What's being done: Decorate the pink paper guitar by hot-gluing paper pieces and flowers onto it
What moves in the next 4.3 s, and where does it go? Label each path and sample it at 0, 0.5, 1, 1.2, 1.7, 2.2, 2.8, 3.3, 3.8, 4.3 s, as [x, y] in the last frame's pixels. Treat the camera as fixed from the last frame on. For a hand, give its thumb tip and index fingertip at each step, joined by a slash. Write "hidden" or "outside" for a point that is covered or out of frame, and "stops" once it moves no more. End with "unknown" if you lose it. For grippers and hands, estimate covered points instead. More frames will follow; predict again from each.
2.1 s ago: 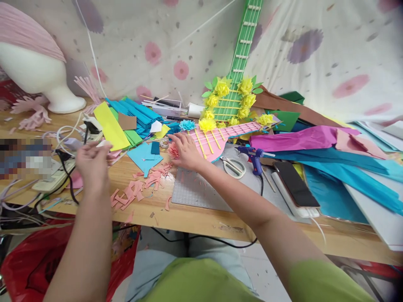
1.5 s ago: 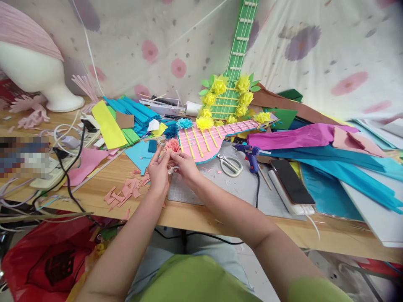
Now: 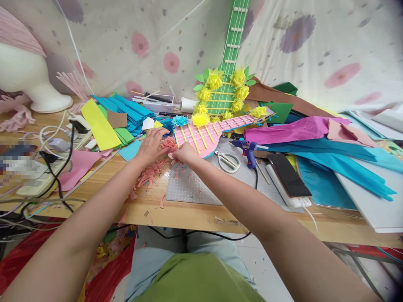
left hand: [171, 147]/[170, 133] [171, 148]/[171, 134] [171, 149]/[170, 135] [168, 154]/[170, 137] [169, 151]/[173, 136] [165, 149]/[171, 135] [177, 124]/[178, 127] [200, 149]/[199, 145] [201, 143]/[200, 145] [202, 146]/[202, 147]

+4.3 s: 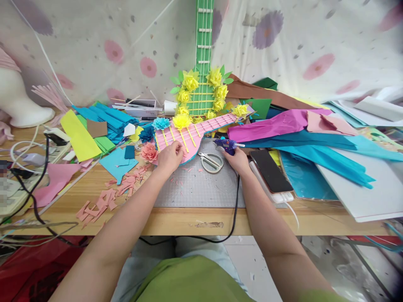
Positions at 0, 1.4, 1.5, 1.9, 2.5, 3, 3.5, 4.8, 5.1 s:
pink paper guitar: [187, 137] [187, 137] [187, 137] [187, 137] [187, 137] [187, 137] [187, 138] [192, 145] [189, 144]
blue hot glue gun: [228, 147] [211, 152] [211, 152] [210, 151] [234, 144] [232, 148] stops
small rolled pink paper piece: [181, 147] [183, 152] [183, 152] [182, 152] [175, 146] [135, 131] [129, 128] [148, 152] [134, 156]
left hand: [182, 150]/[182, 151] [183, 153]/[182, 154] [183, 153]/[182, 154] [184, 154]/[183, 155] [178, 146]/[175, 147] [137, 131]/[134, 134] [129, 130]/[127, 133] [149, 152]/[145, 154] [137, 157]/[134, 157]
right hand: [223, 152]/[227, 150] [204, 158]/[205, 158] [204, 158]/[205, 158] [204, 158]/[205, 158] [226, 146]/[229, 148] [234, 141]/[249, 135] [192, 148]/[194, 145] [174, 153]/[172, 151] [149, 183]/[147, 167]

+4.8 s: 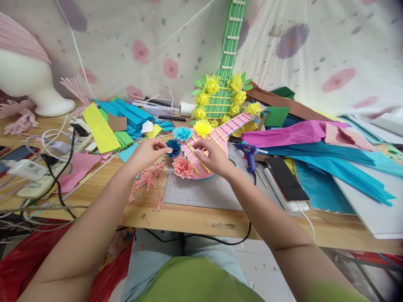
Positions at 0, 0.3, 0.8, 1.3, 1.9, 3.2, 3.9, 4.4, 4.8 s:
small rolled pink paper piece: [169, 148] [156, 152] [165, 161] [178, 170] [179, 170] [178, 166] hidden hidden hidden
left hand: [171, 149]/[166, 151] [159, 153]/[156, 153] [166, 161]/[161, 162] [176, 171]/[172, 167] [179, 170]/[174, 166] [175, 158]/[175, 165] [179, 145]/[178, 146] [212, 161]/[217, 156] [215, 160]/[217, 154]
right hand: [196, 152]/[193, 149] [168, 178]/[166, 163] [181, 166]/[175, 165] [186, 169]/[181, 168] [185, 169]/[180, 167] [184, 168]/[179, 167] [218, 160]/[225, 161] [221, 163]/[226, 163] [226, 160]/[234, 158]

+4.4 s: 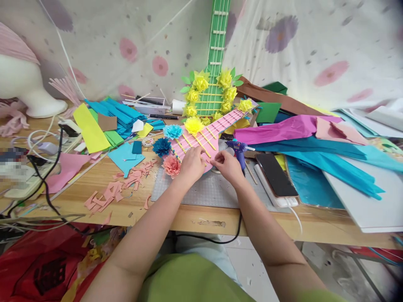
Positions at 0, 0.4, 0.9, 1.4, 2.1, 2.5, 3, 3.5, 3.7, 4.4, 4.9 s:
small rolled pink paper piece: hidden hidden [210, 154] [210, 154] [211, 154] [212, 153] [211, 152] [211, 151] [211, 151] [194, 142] [195, 148]
left hand: [201, 159]/[205, 154] [204, 158]/[206, 152] [208, 154]/[201, 149] [208, 155]/[201, 148] [212, 157]/[203, 148] [209, 153]/[202, 146] [199, 153]/[200, 146] [199, 144]/[203, 150] [209, 150]/[205, 148] [195, 144]/[196, 144] [196, 151]/[196, 151]
right hand: [210, 161]/[215, 161] [213, 158]/[222, 155] [211, 154]/[216, 151] [211, 153]/[217, 150] [212, 151]/[219, 149] [214, 150]/[221, 149] [213, 150]/[219, 149] [211, 150]/[218, 149] [211, 149]/[216, 149] [258, 136]/[263, 135] [232, 148]/[234, 151]

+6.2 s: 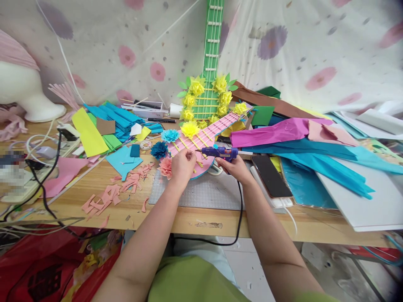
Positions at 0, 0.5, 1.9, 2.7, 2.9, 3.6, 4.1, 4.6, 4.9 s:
blue hot glue gun: [222, 153] [230, 150] [234, 153] stops
small rolled pink paper piece: [196, 152] [195, 152] [183, 140] [174, 137] [173, 136] [188, 147] [181, 145] [167, 153] [167, 157]
left hand: [195, 153]/[195, 156] [196, 152]/[196, 155] [187, 141]/[183, 139] [176, 137]/[173, 137] [172, 138]/[169, 137] [161, 145]/[163, 148] [171, 152]/[170, 159] [184, 178]/[179, 167] [185, 181]/[180, 168]
right hand: [215, 158]/[219, 164] [222, 152]/[223, 160] [184, 142]/[187, 143] [173, 138]/[177, 139] [174, 137]/[178, 139] [187, 148]/[189, 148] [181, 147]/[181, 146] [171, 153]/[170, 157] [171, 156]/[171, 161]

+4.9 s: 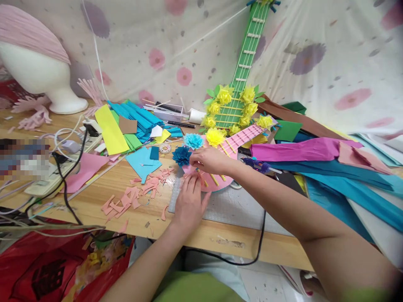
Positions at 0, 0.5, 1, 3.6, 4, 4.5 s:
pink paper guitar: [221, 154] [221, 154] [221, 154] [220, 152] [201, 142] [196, 144]
right hand: [196, 163]/[195, 169] [192, 166]/[194, 168] [194, 166]/[194, 171] [235, 160]/[232, 155] [221, 146]/[217, 142] [214, 147]/[209, 141]

